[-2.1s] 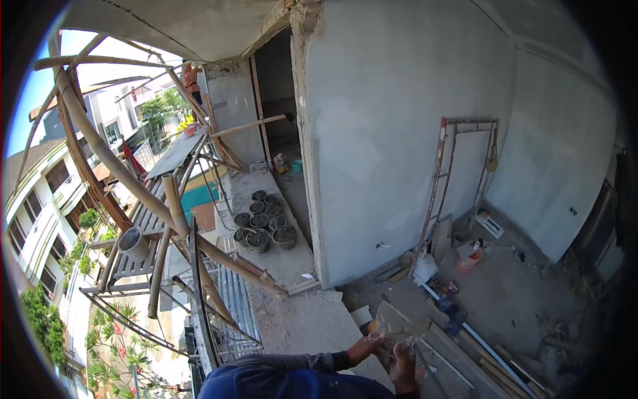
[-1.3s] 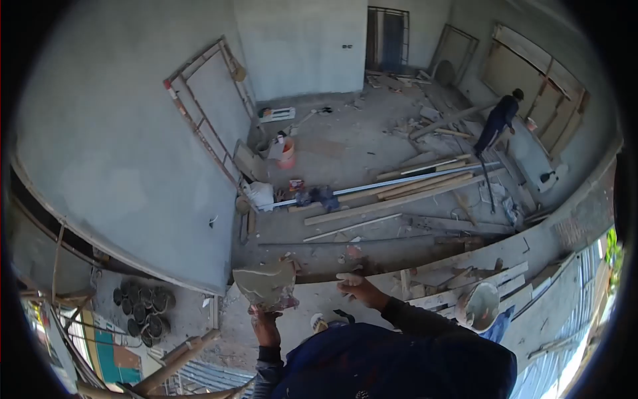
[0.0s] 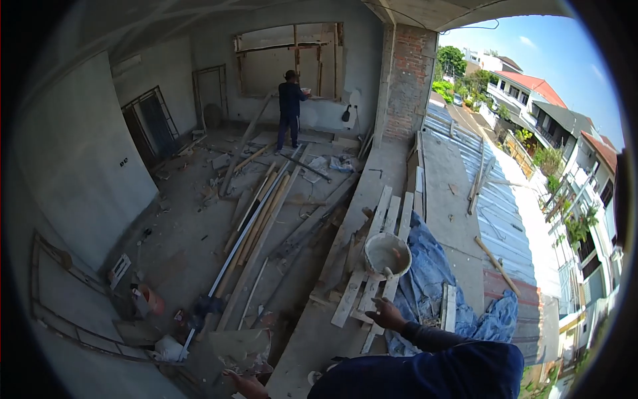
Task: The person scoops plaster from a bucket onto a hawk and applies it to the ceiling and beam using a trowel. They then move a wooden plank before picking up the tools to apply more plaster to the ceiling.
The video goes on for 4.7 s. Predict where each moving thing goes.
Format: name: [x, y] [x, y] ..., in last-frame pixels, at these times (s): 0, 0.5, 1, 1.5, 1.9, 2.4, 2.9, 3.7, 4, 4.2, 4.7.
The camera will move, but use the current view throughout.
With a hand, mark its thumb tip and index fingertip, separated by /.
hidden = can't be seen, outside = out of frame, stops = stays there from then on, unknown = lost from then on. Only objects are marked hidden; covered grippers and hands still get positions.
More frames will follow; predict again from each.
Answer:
flat plastering sheet with red markings: [239, 351] [244, 364] [249, 366] [278, 336] [296, 309] [272, 317] [273, 309] [245, 281] [248, 287] [249, 294] [237, 298]
pointed trowel: [387, 268] [387, 268] [387, 265] [404, 260] [357, 283] [335, 308] [300, 286] [300, 302] [295, 298] [287, 296] [291, 314]
left hand: [243, 375]/[232, 367] [222, 378]/[220, 372] [223, 379]/[226, 369] [246, 345]/[248, 340] [260, 300]/[265, 298] [232, 303]/[246, 298] [237, 297]/[254, 291] [223, 306]/[235, 287] [229, 311]/[236, 295] [241, 315]/[240, 303] [228, 319]/[229, 304]
right hand: [368, 314]/[374, 300] [401, 284]/[411, 275] [388, 267]/[388, 273] [421, 292]/[417, 289] [398, 314]/[391, 309] [389, 310]/[380, 310] [338, 308]/[339, 295] [340, 326]/[334, 308] [334, 325]/[327, 306] [323, 327]/[316, 307] [332, 340]/[325, 322]

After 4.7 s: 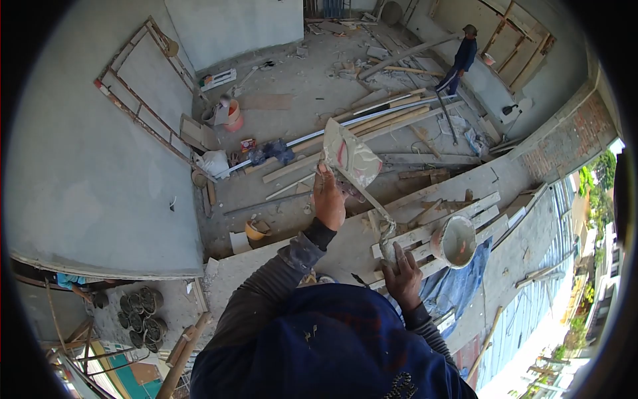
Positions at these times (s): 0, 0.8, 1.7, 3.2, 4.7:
flat plastering sheet with red markings: [351, 158] [348, 162] [336, 181] [334, 188] [328, 180]
pointed trowel: [379, 211] [382, 204] [393, 220] [381, 214] [385, 191]
left hand: [326, 168]/[336, 157] [321, 177]/[332, 165] [302, 159]/[318, 159] [306, 162]/[323, 164] [293, 163]/[309, 159]
right hand: [384, 264]/[397, 244] [382, 251]/[396, 230] [438, 253]/[424, 257] [437, 246]/[424, 250] [433, 246]/[428, 237]

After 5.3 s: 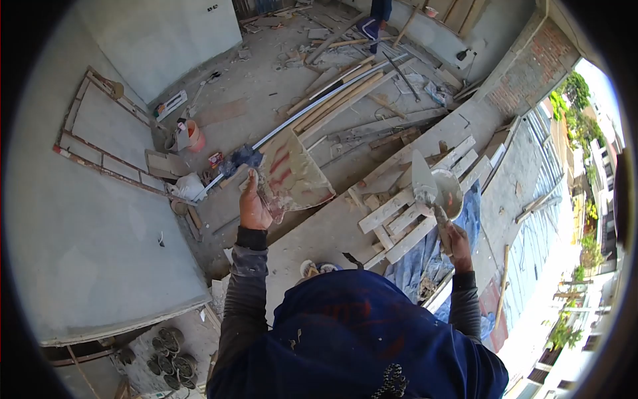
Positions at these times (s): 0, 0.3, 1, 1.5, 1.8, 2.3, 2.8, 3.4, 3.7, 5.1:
flat plastering sheet with red markings: [292, 175] [306, 178] [321, 173] [352, 143] [382, 98] hidden hidden hidden hidden hidden
pointed trowel: [428, 192] [449, 202] [446, 216] [446, 216] hidden hidden hidden hidden hidden hidden
left hand: [256, 172]/[271, 165] [267, 181]/[275, 172] [293, 193]/[296, 195] [332, 176]/[338, 171] [313, 184]/[306, 151] unknown
right hand: [449, 222]/[441, 231] [442, 219]/[445, 218] [409, 210]/[407, 205] [344, 177]/[344, 163] [405, 107]/[397, 96] unknown

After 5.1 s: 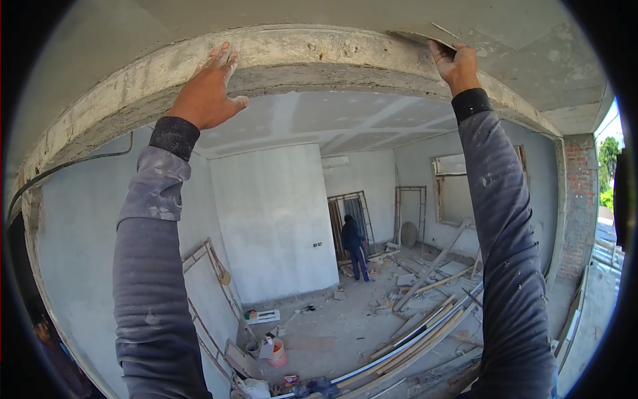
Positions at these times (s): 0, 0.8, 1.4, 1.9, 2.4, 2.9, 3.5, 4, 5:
flat plastering sheet with red markings: [424, 40] [483, 30] [495, 41] [509, 60] [513, 66] [489, 38] [469, 12] [501, 27] [485, 3]
right hand: [457, 42]/[449, 35] [460, 28]/[462, 30] [484, 44]/[485, 42] [501, 57]/[500, 56] [506, 62]/[505, 59] [484, 47]/[490, 39] [446, 36]/[476, 14] [492, 25]/[493, 22] [477, 28]/[495, 4]

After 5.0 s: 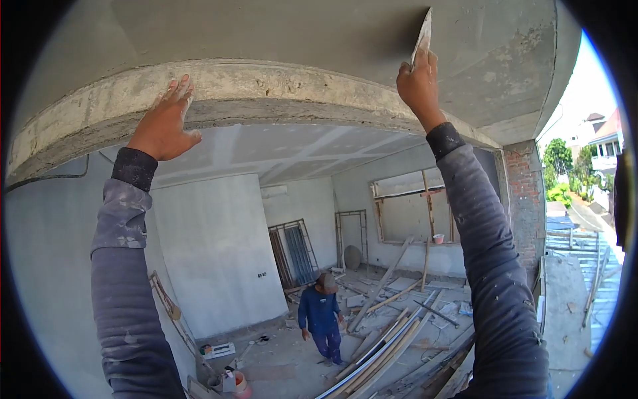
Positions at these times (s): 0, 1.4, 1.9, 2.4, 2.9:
flat plastering sheet with red markings: [423, 40] [393, 4] [434, 25] [386, 46] [411, 50]
right hand: [412, 63]/[432, 39] [365, 24]/outside [411, 27]/[431, 18] [375, 69]/[395, 41] [395, 55]/[402, 47]

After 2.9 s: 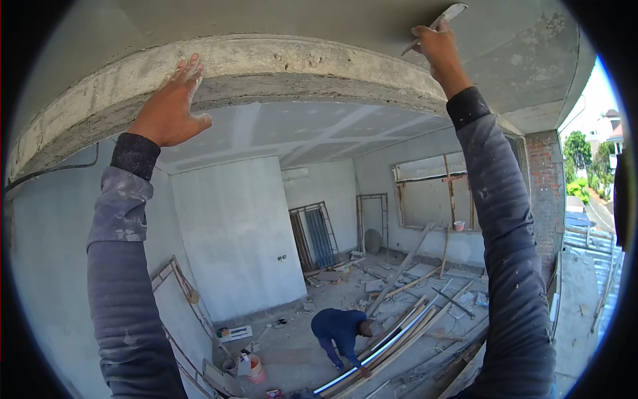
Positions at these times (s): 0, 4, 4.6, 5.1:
flat plastering sheet with red markings: [439, 24] hidden outside outside

